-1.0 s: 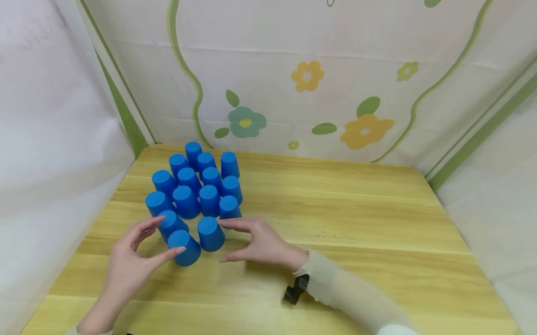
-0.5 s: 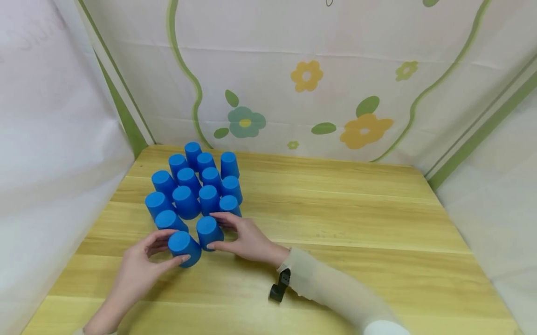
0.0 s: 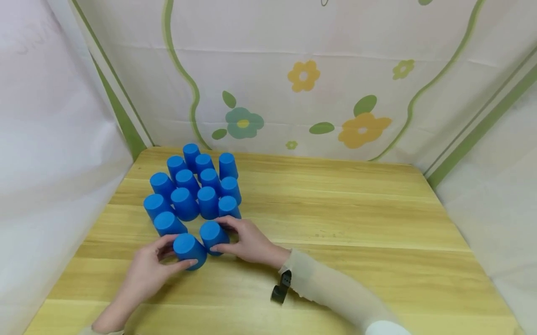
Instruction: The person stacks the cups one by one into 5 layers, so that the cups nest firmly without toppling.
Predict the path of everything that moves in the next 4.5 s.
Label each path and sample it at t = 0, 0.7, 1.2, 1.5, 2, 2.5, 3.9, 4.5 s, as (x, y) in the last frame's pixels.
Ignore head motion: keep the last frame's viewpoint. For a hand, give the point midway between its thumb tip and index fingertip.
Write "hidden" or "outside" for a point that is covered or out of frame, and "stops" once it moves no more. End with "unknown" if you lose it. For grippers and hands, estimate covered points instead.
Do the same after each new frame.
blue plastic cup: (190, 251) (245, 245) (284, 227) (297, 215) (309, 205) (322, 200) (351, 179) (351, 179)
blue plastic cup: (215, 237) (267, 228) (313, 211) (342, 204) (372, 186) (372, 182) stops
left hand: (189, 249) (247, 245) (288, 226) (301, 213) (312, 204) (324, 199) (348, 179) (343, 144)
right hand: (209, 238) (265, 227) (315, 210) (347, 200) (378, 183) (375, 180) (376, 180) (380, 155)

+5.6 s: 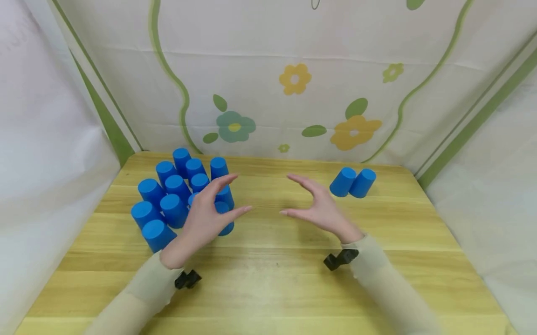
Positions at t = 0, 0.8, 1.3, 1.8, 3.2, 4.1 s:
blue plastic cup: (224, 219) (224, 219) (220, 220) (231, 218) (305, 189) (324, 181)
left hand: (242, 191) (155, 224) (157, 233) (157, 233) unknown
right hand: (284, 194) (221, 215) (215, 216) (228, 213) (310, 182) (328, 172)

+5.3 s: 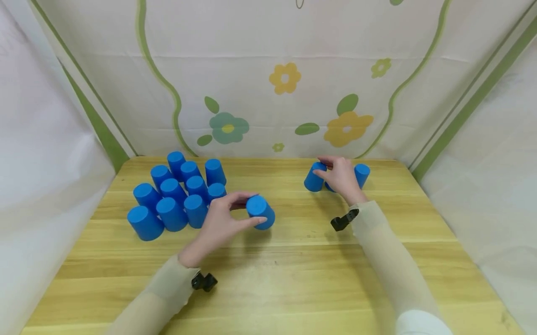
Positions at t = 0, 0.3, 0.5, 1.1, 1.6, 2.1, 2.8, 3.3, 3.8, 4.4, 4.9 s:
blue plastic cup: (260, 212) (278, 201) (285, 193) (298, 177) stops
left hand: (261, 208) (279, 195) (287, 187) (300, 170) (305, 167) (302, 162) (264, 164) (234, 178) (205, 191) (194, 203) (196, 204)
right hand: (317, 164) (321, 165) (321, 166) (325, 168) (325, 169) (326, 168) (314, 169) (301, 174) (283, 180) (261, 191) (242, 201)

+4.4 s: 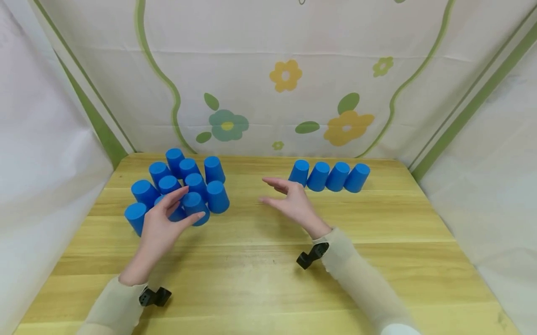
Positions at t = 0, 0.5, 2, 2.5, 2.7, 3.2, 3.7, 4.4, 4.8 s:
blue plastic cup: (217, 196) (217, 196) (217, 196) (228, 192) (236, 188) (255, 180) (269, 176) (271, 174) (275, 174)
blue plastic cup: (196, 208) (197, 211) (203, 216) stops
left hand: (192, 201) (194, 202) (201, 208) (201, 209) unknown
right hand: (260, 189) (241, 199) (212, 188) (224, 183) (232, 180) (254, 172) (268, 167) (270, 161) (273, 161)

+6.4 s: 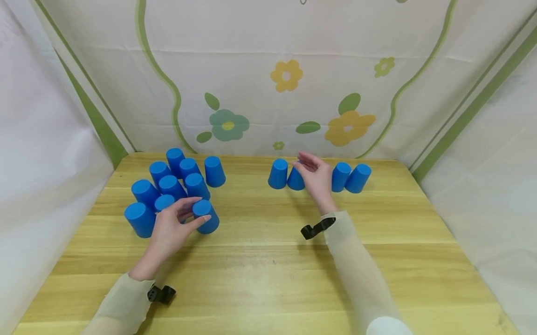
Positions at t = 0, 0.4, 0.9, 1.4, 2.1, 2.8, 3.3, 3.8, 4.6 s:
blue plastic cup: (206, 216) (226, 208) (263, 172) (278, 148) (293, 151) stops
left hand: (202, 210) (225, 200) (264, 162) (281, 136) (297, 139) (268, 139) (218, 168) (166, 188) (132, 212)
right hand: (297, 157) (312, 156) (316, 168) (312, 187) (315, 197) (300, 198) (278, 208) (253, 211) (188, 213)

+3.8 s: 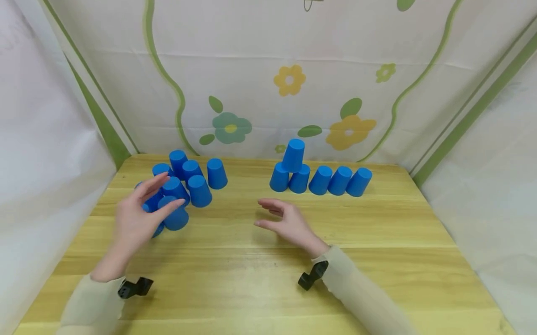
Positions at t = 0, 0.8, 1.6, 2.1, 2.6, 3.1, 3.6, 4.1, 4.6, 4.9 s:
blue plastic cup: (173, 213) (173, 213) (180, 218) (194, 218) (218, 211) (251, 198) (279, 194) (312, 190) (344, 178) (360, 167)
blue plastic cup: (154, 226) (144, 222) (156, 224) (160, 222) stops
left hand: (170, 189) (136, 212) (149, 214) (152, 214) stops
right hand: (256, 213) (191, 214) (171, 211) (182, 214) (209, 205) (247, 191) (276, 188) (314, 182) (349, 168) (365, 157)

